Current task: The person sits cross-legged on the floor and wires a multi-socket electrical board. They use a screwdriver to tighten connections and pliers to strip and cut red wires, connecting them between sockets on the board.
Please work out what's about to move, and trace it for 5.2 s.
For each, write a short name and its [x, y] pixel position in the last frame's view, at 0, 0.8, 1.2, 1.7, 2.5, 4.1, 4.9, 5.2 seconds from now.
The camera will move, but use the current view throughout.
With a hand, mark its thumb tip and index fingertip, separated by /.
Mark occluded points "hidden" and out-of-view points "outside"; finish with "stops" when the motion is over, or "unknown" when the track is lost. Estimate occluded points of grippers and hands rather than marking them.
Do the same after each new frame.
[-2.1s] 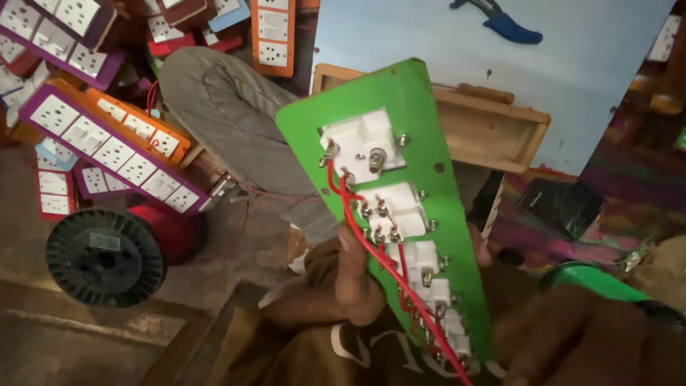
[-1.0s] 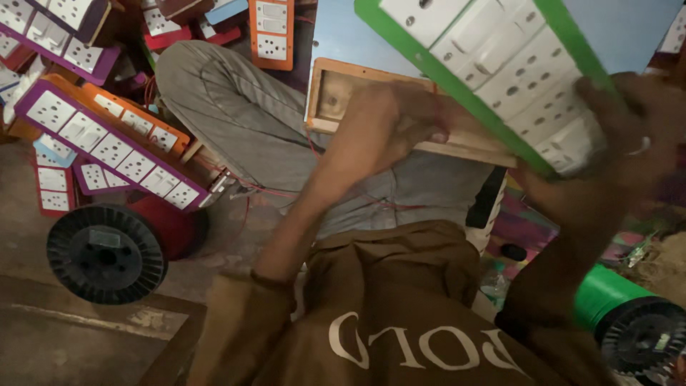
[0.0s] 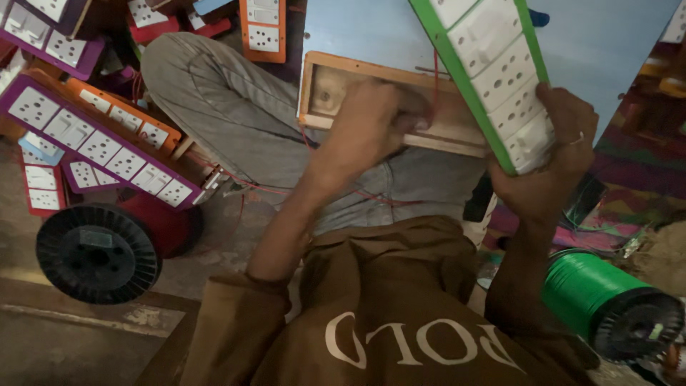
green switchboard panel: [491, 62] [420, 96] [410, 120] [412, 113] [204, 14] [134, 99] stops
wooden switchboard box: [413, 105] [403, 122] [408, 100] [410, 120] [219, 27] hidden hidden hidden
maroon switchboard panel: hidden hidden hidden hidden hidden [470, 88] [447, 114] [450, 113]
left hand: [420, 120]/[425, 118] [411, 156]/[400, 149] [375, 200]/[377, 198] [390, 149]/[406, 59] [225, 103]/[156, 95] outside [372, 145]/[375, 71] [379, 144]/[378, 71]
right hand: [497, 138]/[540, 93] [457, 176]/[488, 91] [435, 171]/[467, 95] [431, 166]/[473, 96] [605, 103]/[614, 69] [487, 152]/[540, 74] [489, 165]/[523, 92] [494, 160]/[524, 95]

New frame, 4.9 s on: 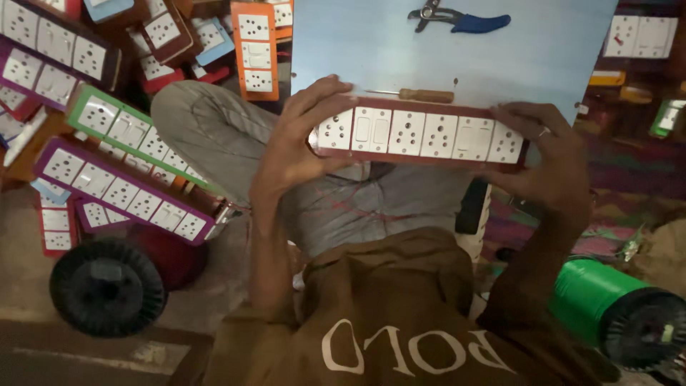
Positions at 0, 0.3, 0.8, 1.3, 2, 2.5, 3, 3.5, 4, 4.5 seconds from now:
maroon switchboard panel: [420, 134] [422, 133] [425, 132] [463, 125] [433, 139] [424, 135] stops
blue-handled wire stripper pliers: [450, 16] [450, 16] [450, 16] [450, 16] [450, 16] [450, 16] [480, 18] [557, 163] [465, 201] [455, 209]
red wire: [354, 211] [354, 211] [354, 211] [354, 211] [354, 211] [371, 198] [349, 205] [429, 171] [446, 172] [441, 179]
left hand: [359, 166]/[356, 100] [365, 164]/[357, 100] [370, 168]/[298, 68] [365, 168]/[313, 72] [390, 165]/[367, 95] [376, 219]/[374, 205] [353, 226]/[363, 218] [426, 181]/[431, 168] [440, 180]/[437, 163] [447, 185]/[419, 194]
right hand: [470, 177]/[492, 109] [474, 172]/[494, 112] [376, 168]/[367, 83] [484, 155]/[510, 90] [534, 133]/[532, 111] [547, 84]/[541, 63] [458, 43]/[492, 10] [552, 194]/[516, 155] [448, 200]/[459, 177] [446, 225]/[431, 197]

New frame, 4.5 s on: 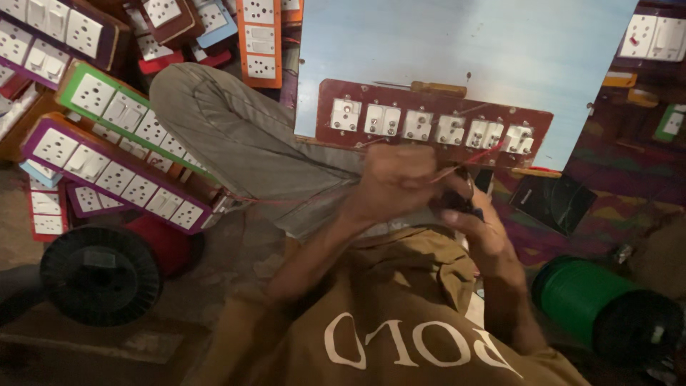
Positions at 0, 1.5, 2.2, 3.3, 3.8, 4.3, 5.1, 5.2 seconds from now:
yellow-handled screwdriver: [426, 87] [426, 87] [426, 87] [526, 148] [546, 166] [540, 166] [557, 160] [554, 163]
blue-handled wire stripper pliers: [461, 202] [488, 26] stops
red wire: [450, 169] [481, 176] [489, 186] [456, 146] [461, 153] [462, 149] [441, 134] [441, 135]
left hand: [455, 176]/[426, 185] [477, 186]/[491, 171] [489, 206]/[484, 194] [438, 152]/[438, 151] [434, 153]/[457, 141] [437, 160]/[463, 144] [425, 144]/[440, 126] [424, 142]/[439, 122]
right hand: [450, 218]/[436, 189] [520, 139]/[531, 136] [505, 163]/[528, 149] [504, 137]/[510, 118] [513, 143]/[531, 150] [483, 159]/[497, 151] [518, 141]/[532, 147] [514, 140]/[527, 149]

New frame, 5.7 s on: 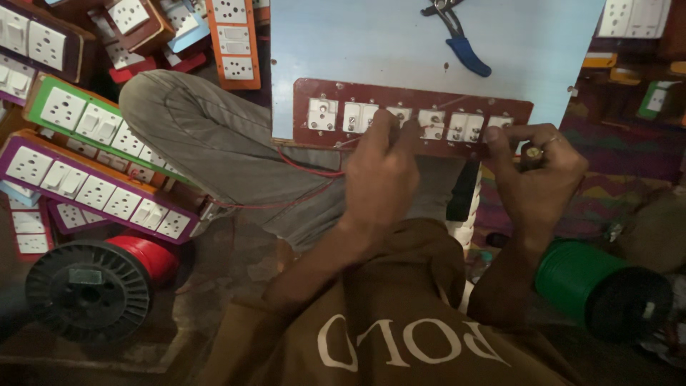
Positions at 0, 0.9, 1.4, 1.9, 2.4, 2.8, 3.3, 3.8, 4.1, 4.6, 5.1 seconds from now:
yellow-handled screwdriver: [531, 153] [485, 145] [496, 146] [482, 147] [498, 151] [497, 150] [496, 144] [528, 151] [530, 139] [524, 139] [513, 142]
red wire: [418, 134] [416, 137] [423, 139] [419, 144] [418, 142] [415, 140] [405, 140] [394, 134] [394, 134] [391, 132] [388, 134]
left hand: [403, 139]/[415, 122] [416, 146]/[428, 126] [421, 143]/[427, 134] [423, 144]/[436, 130] [445, 143]/[444, 126] [461, 150]/[449, 122] [461, 150]/[464, 119] [484, 144]/[482, 120] [485, 142]/[479, 127] stops
right hand: [494, 131]/[507, 144] [489, 136]/[479, 123] [473, 128]/[481, 124] [471, 128]/[479, 125] [476, 133]/[490, 125] [486, 133]/[493, 132] [476, 143]/[491, 121] [557, 144]/[588, 128] [553, 135]/[571, 116] [568, 153]/[578, 129] [556, 153]/[568, 134]

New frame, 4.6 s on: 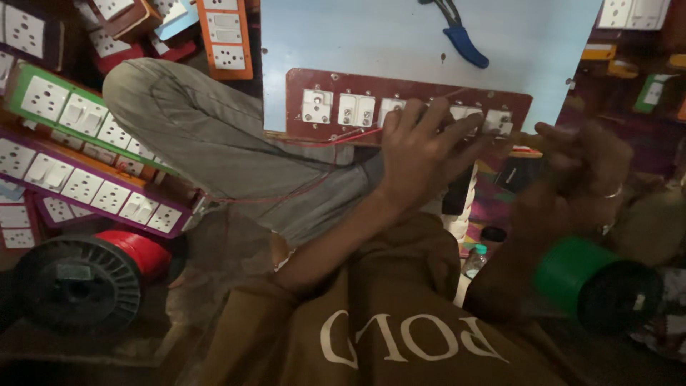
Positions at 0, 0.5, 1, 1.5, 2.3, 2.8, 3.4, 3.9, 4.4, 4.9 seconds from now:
yellow-handled screwdriver: [525, 140] [514, 143] [519, 141] [408, 77] stops
blue-handled wire stripper pliers: [453, 19] [453, 19] [453, 19] [453, 19] [368, 170] [371, 183] [428, 183] [479, 175] [494, 169] [512, 163]
red wire: [386, 129] [383, 131] [384, 131] [387, 134] [396, 116] [396, 117] [400, 118] [447, 120] [467, 128] [456, 127]
left hand: [484, 139]/[477, 121] [480, 139]/[478, 122] [482, 142]/[478, 119] [486, 127]/[470, 120] [335, 123]/[328, 107] [343, 149]/[342, 131] [375, 134]/[362, 118] [453, 131]/[456, 96] [480, 143]/[471, 109] [478, 132]/[455, 102]
right hand: [567, 151]/[578, 126] [555, 150]/[567, 131] [543, 152]/[561, 128] [507, 40]/[517, 14] [387, 172]/[370, 168] [354, 199]/[363, 157] [396, 203]/[412, 167] [465, 168]/[496, 124] [478, 188]/[482, 159] [498, 181]/[516, 131]

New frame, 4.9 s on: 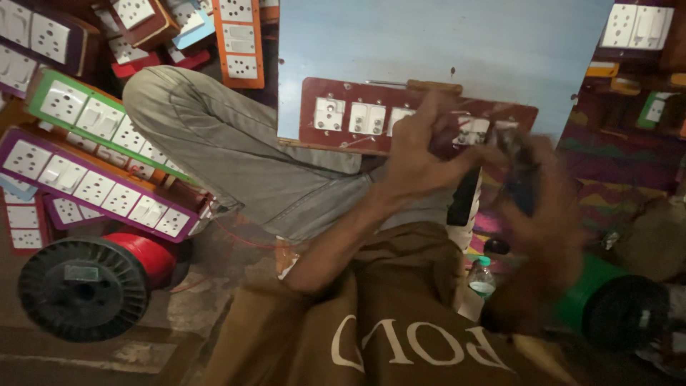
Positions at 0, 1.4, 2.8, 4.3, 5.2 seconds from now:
yellow-handled screwdriver: [421, 85] [421, 85] [421, 85] [530, 71] [448, 136]
blue-handled wire stripper pliers: [519, 172] [488, 31] stops
red wire: [466, 134] [489, 148] [488, 149] [430, 123] [430, 123]
left hand: [488, 139]/[465, 110] [448, 143]/[473, 132] [459, 140]/[481, 134] [352, 108]/[315, 117] [362, 125]/[344, 118]
right hand: [504, 188]/[523, 140] [523, 179]/[524, 167] [516, 170]/[520, 166] [532, 63]/[526, 52] [443, 131]/[452, 121]

